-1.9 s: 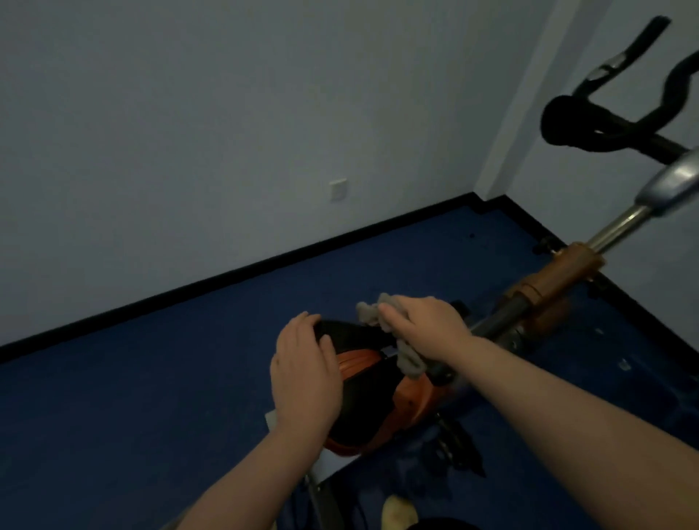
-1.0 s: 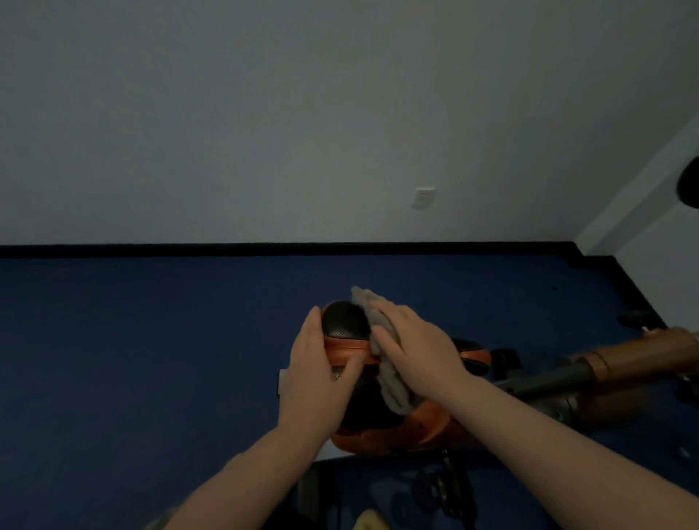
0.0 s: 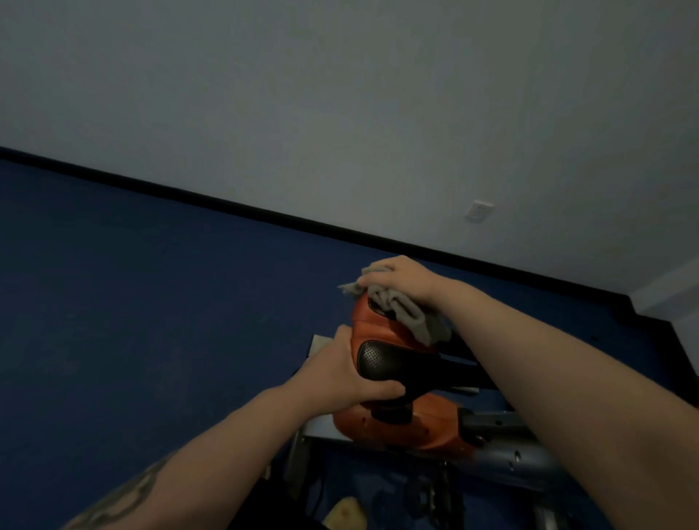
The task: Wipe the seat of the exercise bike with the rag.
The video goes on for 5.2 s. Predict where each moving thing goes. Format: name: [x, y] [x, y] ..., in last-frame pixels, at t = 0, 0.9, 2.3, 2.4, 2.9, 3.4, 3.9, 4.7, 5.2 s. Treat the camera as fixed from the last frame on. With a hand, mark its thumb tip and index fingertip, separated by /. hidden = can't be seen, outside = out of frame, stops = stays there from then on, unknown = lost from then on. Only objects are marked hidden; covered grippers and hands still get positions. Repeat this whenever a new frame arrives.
gray cloth rag: [400, 305] [421, 341] [461, 372] [471, 372] [454, 364] [443, 344] [403, 342] [432, 380] [465, 358]
left hand: [402, 390]/[367, 341] [412, 293]/[414, 288] [423, 299]/[436, 304] [423, 299]/[438, 303] [427, 300]/[443, 307] [418, 294]/[442, 306] [417, 295]/[442, 307] [442, 304]/[442, 309] [440, 298]/[434, 312]
right hand: [353, 283]/[353, 282] [427, 306]/[426, 295] [465, 362]/[486, 397] [485, 366]/[490, 397] [440, 343]/[488, 375] [409, 329]/[463, 346] [383, 332]/[435, 361] [457, 368]/[465, 398] [461, 344]/[509, 385]

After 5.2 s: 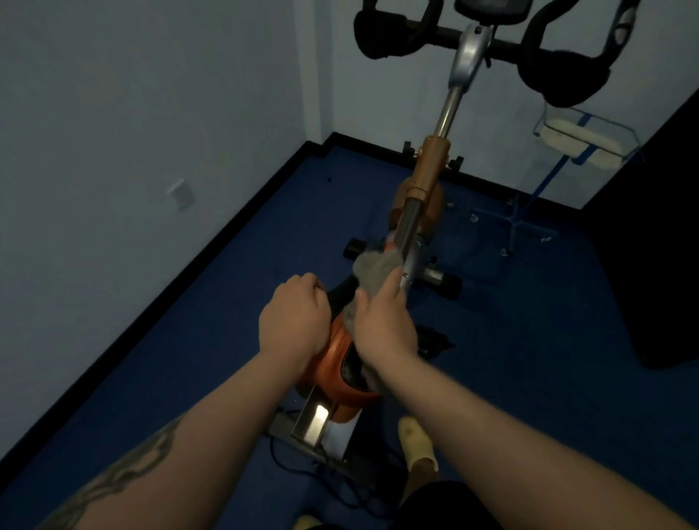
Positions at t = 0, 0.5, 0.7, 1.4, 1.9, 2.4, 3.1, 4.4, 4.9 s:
gray cloth rag: [371, 286] [346, 279] [344, 284] [309, 309] [305, 317] [303, 319] [320, 300] [372, 306] [376, 312]
left hand: [312, 283]/[320, 294] [297, 285]/[311, 290] [280, 304]/[294, 301] [281, 323]/[282, 307] [277, 328]/[278, 315] [266, 341]/[269, 324] [254, 341]/[262, 323] [318, 291]/[327, 286] [318, 292]/[326, 286]
right hand: [362, 284]/[400, 263] [340, 274]/[337, 273] [344, 272]/[341, 276] [309, 299]/[307, 297] [296, 314]/[279, 303] [293, 326]/[269, 312] [324, 293]/[315, 272] [376, 286]/[395, 280] [382, 289]/[388, 288]

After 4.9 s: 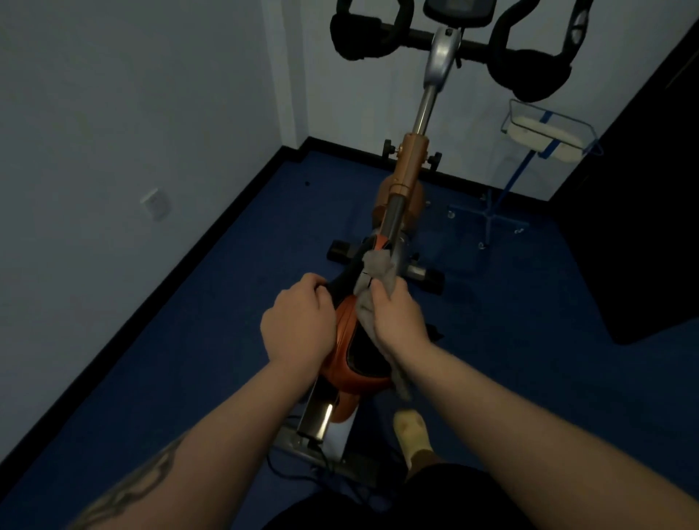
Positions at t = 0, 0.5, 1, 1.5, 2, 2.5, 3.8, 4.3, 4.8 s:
gray cloth rag: [372, 301] [364, 252] [358, 255] [362, 272] [352, 286] [319, 321] [288, 333] [294, 316] [349, 276]
left hand: [315, 283]/[322, 278] [314, 281]/[321, 278] [303, 288]/[310, 289] [334, 323]/[296, 305] [370, 321]/[285, 349] [383, 327]/[323, 370] [401, 334]/[281, 349] [324, 309]/[299, 321] [316, 280]/[301, 298]
right hand: [378, 277]/[382, 276] [364, 233]/[388, 219] [342, 224]/[357, 250] [332, 255]/[336, 260] [328, 283]/[320, 291] [274, 358]/[281, 365] [268, 326]/[255, 321] [283, 310]/[272, 303] [348, 263]/[346, 261]

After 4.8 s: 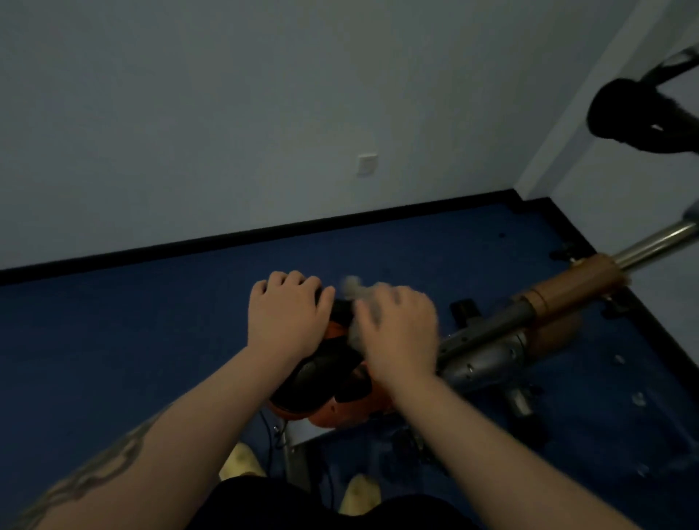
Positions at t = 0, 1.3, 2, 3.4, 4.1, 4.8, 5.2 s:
gray cloth rag: [360, 311] [362, 334] [347, 316] [353, 337] [345, 343] [343, 341] [397, 311]
left hand: [328, 286]/[317, 291] [321, 299]/[341, 289] [308, 280]/[331, 286] [312, 291]/[332, 288] stops
right hand: [365, 299]/[376, 299] [342, 328]/[391, 336] [339, 310]/[389, 322] [353, 331]/[383, 349] [344, 337]/[370, 354] [337, 331]/[373, 348] [408, 293]/[441, 307]

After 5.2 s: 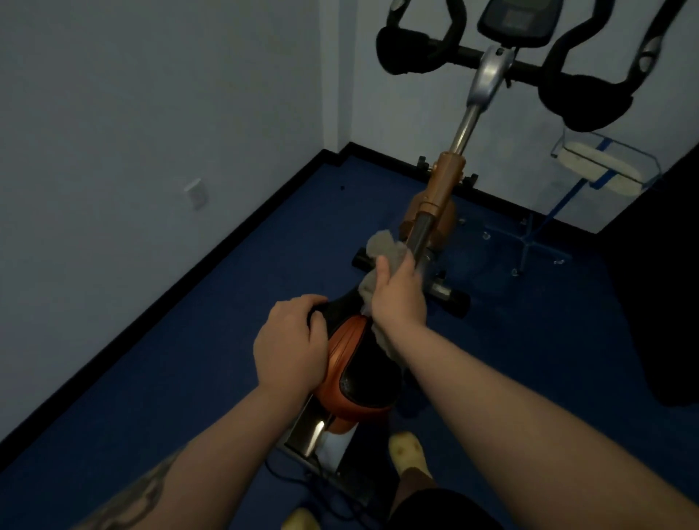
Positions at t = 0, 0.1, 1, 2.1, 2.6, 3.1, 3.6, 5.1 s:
gray cloth rag: [379, 275] [367, 270] [350, 310] [299, 341] [351, 306] [382, 279] [375, 273] [356, 323]
left hand: [313, 309]/[324, 297] [304, 308]/[316, 298] [314, 338]/[262, 339] [378, 362]/[322, 360] [361, 342]/[276, 333] [306, 300]/[315, 323] [307, 305]/[313, 321] [297, 308]/[319, 304]
right hand: [382, 254]/[403, 250] [371, 241]/[377, 248] [332, 300]/[314, 302] [245, 366]/[261, 369] [320, 288]/[316, 296] [368, 251]/[380, 270] [372, 250]/[366, 253] [325, 337]/[365, 304]

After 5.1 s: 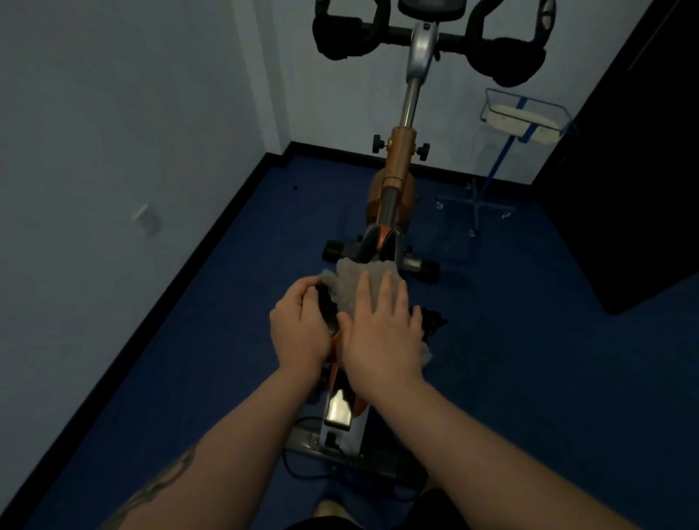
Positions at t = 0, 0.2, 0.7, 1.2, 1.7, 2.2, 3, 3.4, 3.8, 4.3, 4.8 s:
gray cloth rag: [366, 290] [366, 261] [390, 284] [387, 284] [388, 282] [375, 262] [330, 275] [347, 287] [325, 306] [336, 352] [325, 323]
left hand: [308, 289]/[327, 282] [313, 287]/[329, 278] [322, 285]/[332, 273] [329, 275]/[336, 272] [329, 273]/[335, 271] [328, 275]/[334, 274] [289, 315]/[291, 306] [281, 327]/[293, 314] [384, 305]/[299, 326] [404, 315]/[348, 320] [408, 318]/[346, 320]
right hand: [342, 308]/[368, 271] [361, 266]/[384, 244] [395, 272]/[400, 285] [393, 280]/[399, 288] [386, 285]/[396, 287] [369, 267]/[395, 244] [334, 268]/[322, 266] [336, 269]/[330, 276] [330, 303]/[295, 309] [340, 361]/[320, 372] [292, 365]/[306, 361]

